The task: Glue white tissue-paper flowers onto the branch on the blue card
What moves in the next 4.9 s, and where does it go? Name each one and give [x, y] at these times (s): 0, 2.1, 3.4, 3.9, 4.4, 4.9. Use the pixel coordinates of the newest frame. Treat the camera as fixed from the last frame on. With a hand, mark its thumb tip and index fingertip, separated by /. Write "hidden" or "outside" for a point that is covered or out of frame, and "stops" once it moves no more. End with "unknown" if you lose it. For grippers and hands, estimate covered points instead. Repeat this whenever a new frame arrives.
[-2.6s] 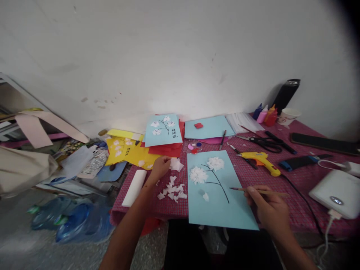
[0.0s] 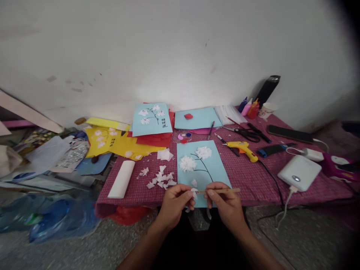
wooden pointed brush: [217, 191] [241, 177] [245, 183] [217, 188] [215, 187] [220, 188]
white tissue-paper square: [194, 193] [156, 174] hidden hidden hidden hidden
white tissue-paper square: hidden hidden [172, 166] [189, 184] [191, 189] [192, 190]
left hand: [194, 192]/[193, 192] [153, 172]/[160, 169] [174, 168]/[171, 167] [191, 186]/[192, 181] [192, 191]/[195, 182] [192, 187]/[194, 186]
right hand: [210, 191]/[207, 190] [233, 174]/[232, 178] [236, 180]/[233, 181] [210, 185]/[208, 190] [210, 185]/[210, 187] [215, 187]/[212, 187]

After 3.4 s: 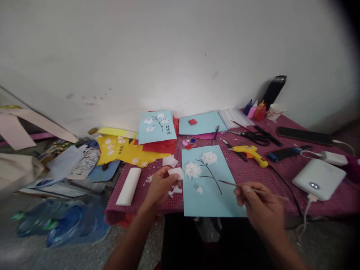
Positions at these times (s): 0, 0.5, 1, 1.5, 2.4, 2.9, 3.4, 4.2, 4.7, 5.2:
wooden pointed brush: [253, 191] [222, 196] [221, 194] [226, 196] [223, 202] [223, 202] [224, 201] [224, 205] [231, 201] [221, 189]
white tissue-paper square: [176, 173] [194, 191] [196, 196] [197, 198] [203, 201] [203, 202] [206, 202] [205, 207] [206, 209] [203, 222]
left hand: [178, 175]/[176, 174] [196, 194]/[197, 188] [197, 199]/[200, 190] [196, 195]/[199, 194] [204, 201]/[205, 204] [205, 202]/[203, 206] [204, 202]/[206, 209] [205, 202]/[202, 212] [208, 209]/[201, 216] [204, 218]/[200, 224]
right hand: [243, 188]/[240, 188] [215, 193]/[214, 198] [215, 192]/[216, 195] [221, 194]/[218, 195] [211, 202]/[211, 199] [212, 202]/[212, 200] [212, 201]/[214, 198] [214, 209]/[214, 202] [218, 199]/[220, 197] [211, 189]/[211, 187]

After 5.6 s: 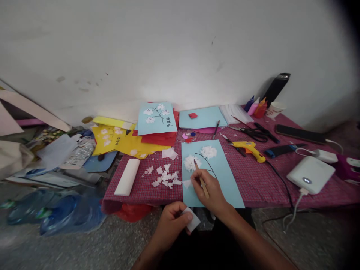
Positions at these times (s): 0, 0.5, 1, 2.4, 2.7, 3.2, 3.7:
wooden pointed brush: [201, 179] [241, 187] [236, 201] [229, 194] stops
white tissue-paper square: [191, 219] [195, 198] [202, 187] [203, 191] [204, 192] [204, 194] [206, 196]
white tissue-paper square: [187, 183] [226, 175] stops
left hand: [192, 214]/[190, 220] [195, 192]/[195, 196] [199, 184]/[201, 182] [202, 190]/[203, 185] [205, 191]/[203, 188] [206, 193]/[203, 190] [206, 195]/[207, 194]
right hand: [194, 180]/[193, 180] [234, 185]/[233, 181] [230, 196]/[220, 191] [226, 189]/[220, 191] [224, 191]/[218, 193] [220, 197]/[216, 198] [221, 197]/[219, 201]

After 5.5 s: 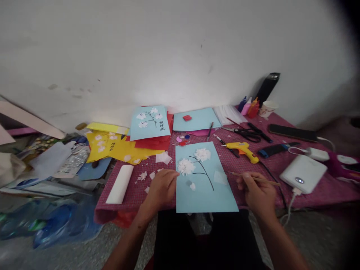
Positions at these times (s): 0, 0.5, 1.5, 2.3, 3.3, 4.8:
wooden pointed brush: hidden [256, 178] [232, 197] [231, 198] [230, 199] [229, 202]
white tissue-paper square: [220, 178] [224, 180] [204, 189] [203, 189] [204, 195] [204, 202]
left hand: [176, 180]/[183, 177] [221, 185]/[222, 183] [203, 190]/[201, 190] [202, 196]/[203, 187] [204, 193]/[204, 192] [204, 199]/[205, 199]

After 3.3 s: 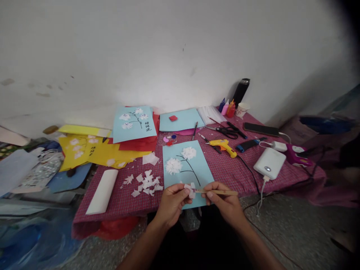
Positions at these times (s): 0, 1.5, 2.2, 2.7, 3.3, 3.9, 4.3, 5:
wooden pointed brush: [214, 192] [212, 194] [211, 195] [230, 170] [229, 170] [229, 171] [238, 177] [210, 192]
white tissue-paper square: [190, 191] [191, 197] [189, 199] hidden hidden hidden hidden hidden
white tissue-paper square: hidden hidden hidden hidden [153, 158] [147, 155] [158, 167] [182, 187]
left hand: [190, 190]/[190, 188] [191, 195]/[192, 195] [189, 198]/[190, 198] [152, 175]/[157, 171] [148, 161]/[150, 157] [144, 153]/[146, 156] [157, 169]/[156, 168] [183, 190]/[181, 186]
right hand: [208, 193]/[206, 192] [203, 197]/[201, 199] [205, 198]/[200, 199] [222, 169]/[221, 167] [220, 170]/[219, 169] [221, 170]/[220, 169] [225, 175]/[224, 171] [205, 194]/[202, 189]

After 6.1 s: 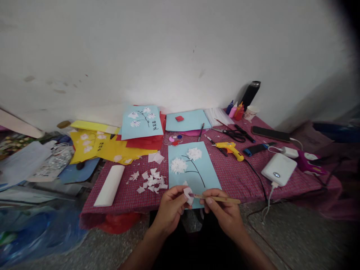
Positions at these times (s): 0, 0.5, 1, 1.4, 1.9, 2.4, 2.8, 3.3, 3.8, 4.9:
wooden pointed brush: [215, 198] [215, 197] [215, 198] [215, 201] [215, 200] [215, 196] [215, 195] [216, 199] [211, 199] [238, 171]
white tissue-paper square: [189, 195] [190, 195] [188, 194] [187, 194] [188, 197] [189, 199] [190, 200] [196, 205] [193, 209] hidden
left hand: [190, 194]/[189, 190] [187, 194]/[189, 190] [188, 195]/[189, 190] [187, 194]/[188, 192] [188, 196]/[191, 198] [190, 199]/[192, 200] [193, 201]/[194, 200] [195, 207]/[200, 210] [193, 212]/[200, 219] [151, 162]/[157, 158]
right hand: [208, 199]/[204, 196] [208, 198]/[205, 193] [208, 198]/[205, 194] [206, 202]/[203, 197] [206, 199]/[203, 204] [206, 199]/[203, 196] [205, 196]/[204, 199] [204, 202]/[204, 210] [201, 205]/[203, 213] [229, 170]/[229, 170]

